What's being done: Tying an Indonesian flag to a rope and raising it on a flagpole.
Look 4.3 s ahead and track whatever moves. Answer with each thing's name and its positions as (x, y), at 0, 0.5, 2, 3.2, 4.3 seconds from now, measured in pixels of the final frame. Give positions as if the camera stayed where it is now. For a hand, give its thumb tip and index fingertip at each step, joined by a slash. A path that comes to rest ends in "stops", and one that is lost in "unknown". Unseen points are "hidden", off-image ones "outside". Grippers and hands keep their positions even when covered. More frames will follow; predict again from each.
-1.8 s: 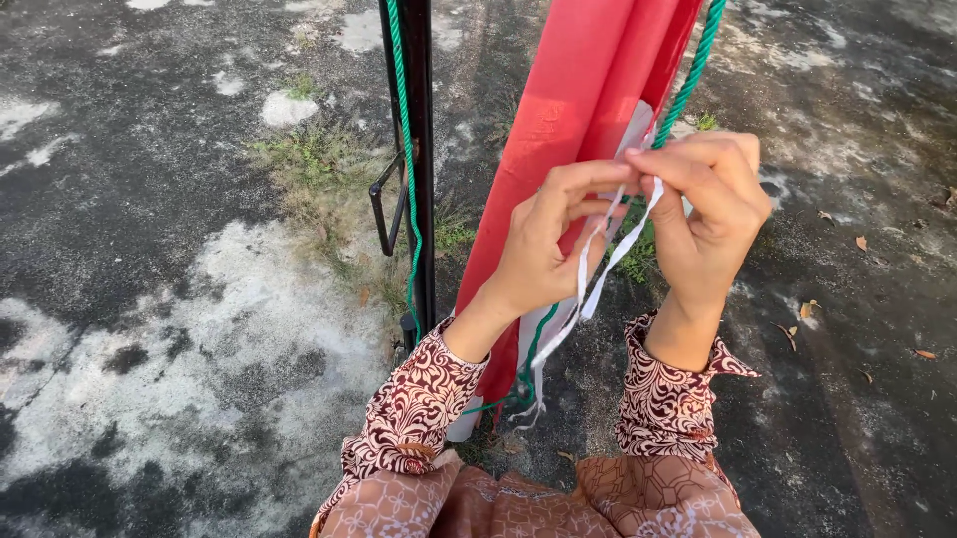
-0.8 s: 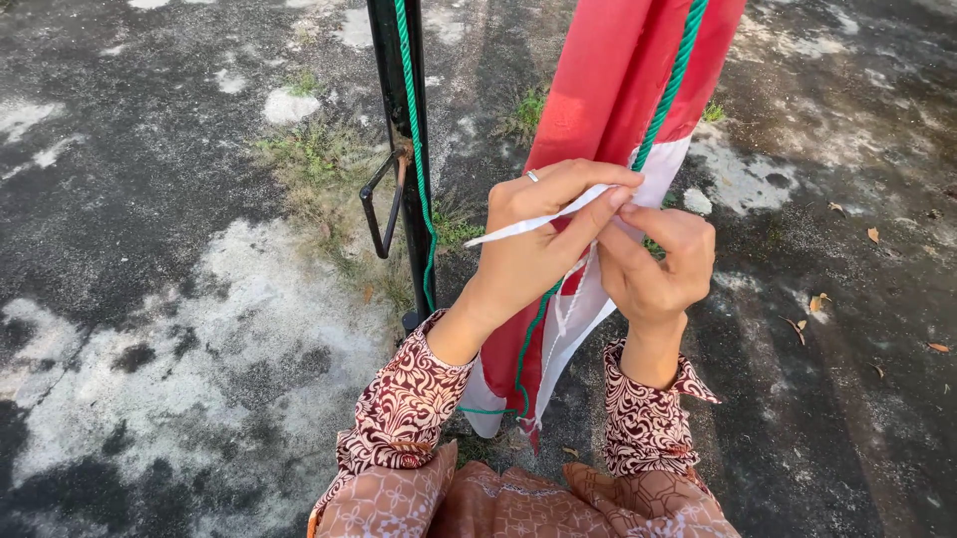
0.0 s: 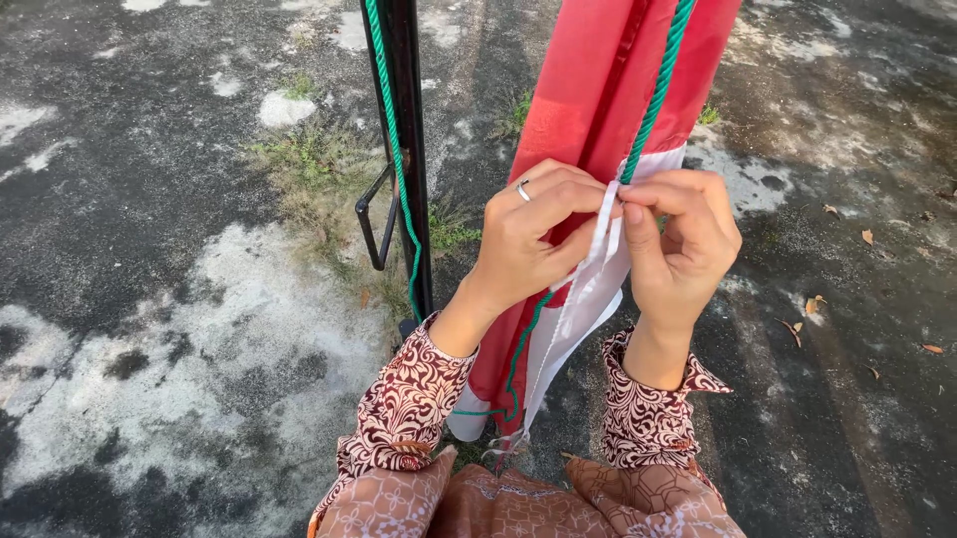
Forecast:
red and white Indonesian flag: (601, 138) (602, 138) (605, 144) (605, 164) (586, 168)
green rope: (627, 176) (620, 179) (629, 217) (637, 229) (622, 224)
left hand: (612, 218)/(607, 203) (599, 202)/(602, 188) (593, 200)/(590, 197) (601, 256)/(602, 244) (601, 256)/(602, 244)
right hand: (633, 198)/(649, 193) (625, 199)/(636, 196) (621, 266)/(628, 266) (649, 245)/(695, 247) (616, 236)/(641, 239)

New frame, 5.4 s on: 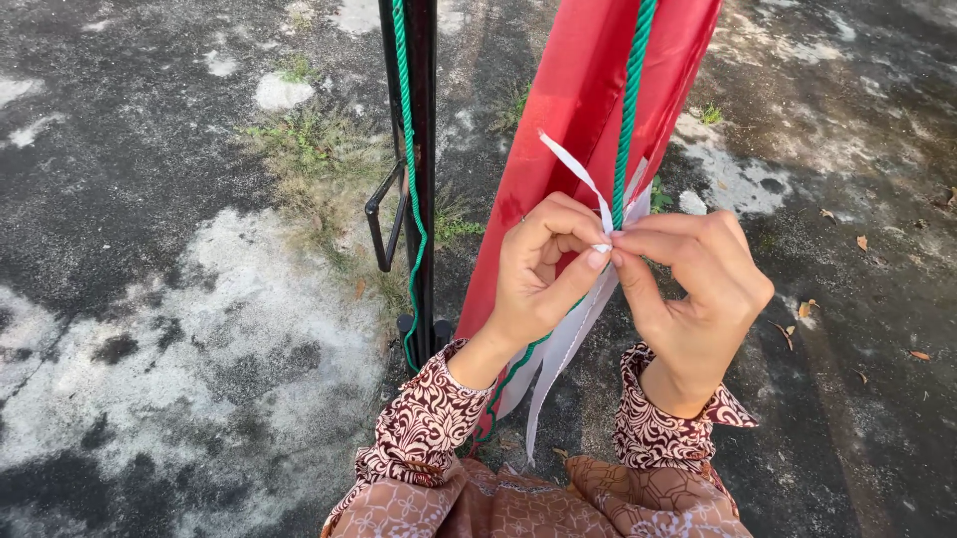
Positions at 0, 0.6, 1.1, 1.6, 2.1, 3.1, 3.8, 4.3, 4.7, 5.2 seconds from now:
red and white Indonesian flag: (591, 161) (596, 162) (602, 159) (605, 158) (611, 160) (626, 148) (604, 135) (626, 121) (669, 136) (687, 146)
green rope: (618, 221) (605, 214) (616, 205) (624, 204) (628, 190) (628, 190) (587, 164) (615, 186) (637, 212) (640, 198)
left hand: (600, 254)/(595, 240) (606, 240)/(612, 233) (606, 221)/(600, 211) (597, 210)/(590, 207) (578, 219)/(577, 194) (529, 196)/(532, 171) (489, 136)/(488, 105) (485, 239)/(500, 219) (486, 253)/(495, 236) (602, 255)/(626, 224)
right hand: (612, 247)/(633, 233) (610, 235)/(618, 228) (611, 229)/(634, 224) (652, 229)/(659, 231) (674, 231)/(684, 230) (611, 217)/(611, 188) (533, 219)/(556, 211) (577, 226)/(583, 216) (610, 228)/(618, 218) (603, 244)/(621, 218)

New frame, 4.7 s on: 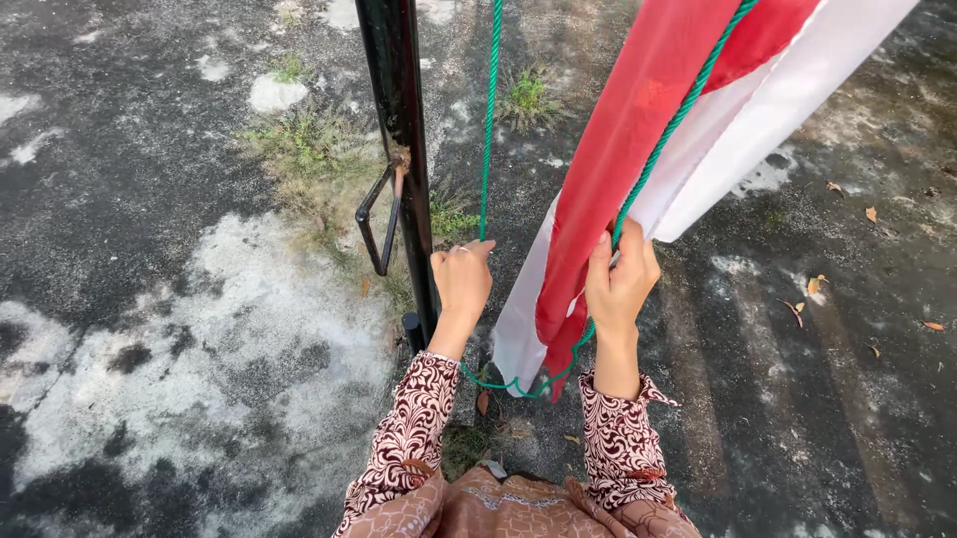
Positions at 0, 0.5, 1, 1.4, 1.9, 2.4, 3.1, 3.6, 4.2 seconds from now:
red and white Indonesian flag: (658, 134) (676, 145) (703, 141) (693, 140) (685, 142) (679, 147) (686, 144) (700, 149) (682, 144)
green rope: (621, 221) (610, 220) (595, 243) (608, 236) (604, 263) (594, 267) (611, 274) (615, 296) (605, 274)
left hand: (481, 257)/(490, 240) (593, 261)/(615, 229) (589, 250)/(587, 208) (581, 261)/(591, 229) (584, 275)/(603, 245) (580, 276)/(597, 244) (589, 285)/(600, 268) (587, 337)/(584, 327) (600, 316)/(603, 301)
right hand: (602, 230)/(610, 219) (596, 247)/(613, 219) (675, 258)/(680, 254) (616, 263)/(615, 241) (614, 264)/(614, 255) (601, 273)/(606, 259) (614, 279)/(624, 276) (610, 300)/(619, 295) (608, 303)/(619, 298)

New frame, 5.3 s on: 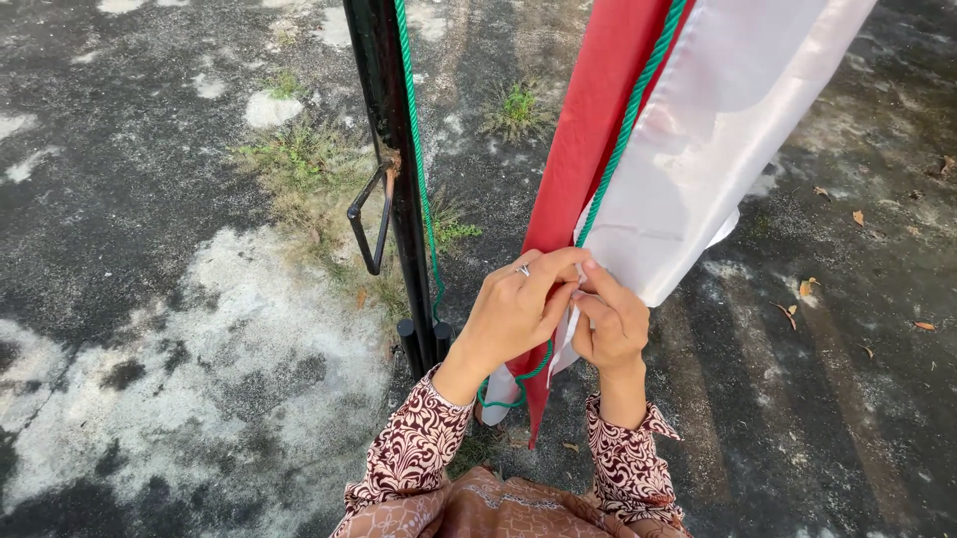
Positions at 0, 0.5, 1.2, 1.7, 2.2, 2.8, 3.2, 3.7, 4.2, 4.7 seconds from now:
red and white Indonesian flag: (650, 142) (636, 143) (635, 141) (643, 135) (658, 142) (644, 144) (635, 137) (630, 138) (619, 141) (605, 139)
green rope: (583, 239) (580, 247) (579, 253) (593, 252) (597, 262) (587, 259) (585, 260) (584, 260) (582, 256) (571, 249)
left hand: (570, 284)/(580, 254) (572, 284)/(575, 256) (567, 279)/(563, 269) (567, 286)/(566, 275) (565, 296)/(560, 296) (571, 300)/(589, 277) (573, 298)/(579, 284) (576, 297)/(580, 283) (577, 293)/(578, 279) (572, 279)/(567, 270)
right hand: (585, 288)/(585, 295) (589, 279)/(602, 271) (574, 277)/(584, 271) (578, 281)/(581, 276) (620, 267)/(623, 269) (606, 294)/(594, 280) (602, 281)/(604, 275) (597, 283)/(608, 280) (602, 272)/(606, 264) (596, 287)/(602, 281)

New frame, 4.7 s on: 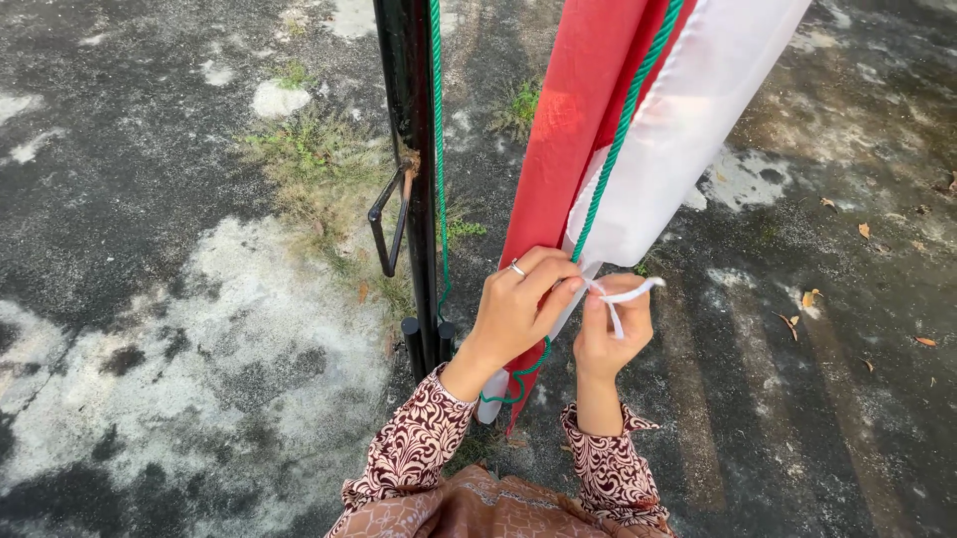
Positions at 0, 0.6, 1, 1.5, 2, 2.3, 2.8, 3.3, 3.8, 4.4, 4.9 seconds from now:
red and white Indonesian flag: (616, 142) (606, 137) (605, 134) (601, 134) (599, 140) (586, 140) (585, 144) (560, 127) (561, 84) (558, 6) outside
green rope: (577, 251) (572, 251) (563, 248) (565, 257) (570, 256) (572, 262) (572, 256) (572, 256) (501, 150) (527, 116) (525, 100)
left hand: (577, 281)/(573, 272) (570, 282)/(564, 274) (557, 276)/(557, 263) (550, 278)/(547, 271) (554, 284)/(551, 278) (540, 293)/(530, 297) (534, 307)/(522, 292) (486, 217)/(474, 165) (499, 167)/(461, 118) (507, 176)/(507, 167) (492, 203)/(493, 179)
right hand: (601, 290)/(607, 284) (582, 276)/(597, 272) (569, 277)/(578, 268) (574, 280)/(570, 274) (571, 285)/(564, 276) (598, 275)/(604, 270) (606, 266)/(612, 254) (525, 302)/(534, 293) (521, 218)/(522, 180) (523, 131)/(533, 89) (508, 161)/(498, 159)

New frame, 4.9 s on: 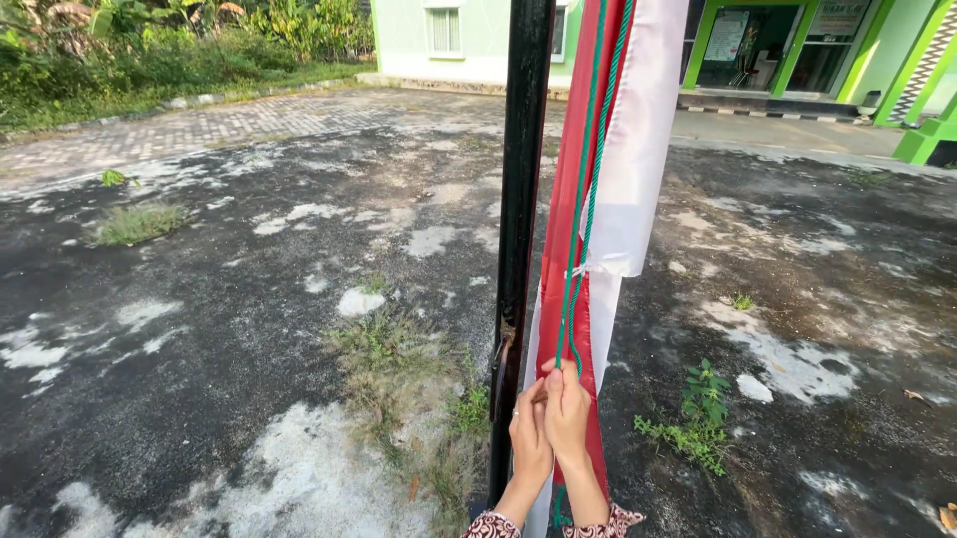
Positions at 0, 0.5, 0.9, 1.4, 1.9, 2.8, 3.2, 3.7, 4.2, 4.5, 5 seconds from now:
red and white Indonesian flag: (598, 209) (575, 162) (567, 102) (575, 29) (575, 56) outside outside hidden hidden hidden hidden
green rope: (565, 321) (538, 280) (526, 279) (507, 266) (514, 285) (529, 245) (527, 251) (522, 277) (516, 279) (513, 288) (520, 290)
left hand: (545, 404)/(544, 383) (540, 355)/(539, 331) (524, 388)/(526, 374) (496, 410)/(501, 393) (521, 364)/(522, 351) (517, 384)/(521, 372) (524, 352)/(529, 338) (516, 450)/(518, 458) (511, 394)/(516, 381) (509, 397)/(514, 399) (514, 451)/(512, 450)
right hand: (556, 369)/(548, 367) (539, 433)/(540, 419) (546, 379)/(532, 364) (514, 362)/(505, 353) (518, 448)/(515, 435) (533, 377)/(525, 370) (530, 426)/(523, 420) (532, 362)/(524, 338) (519, 443)/(516, 435) (519, 444)/(513, 437) (520, 351)/(511, 335)

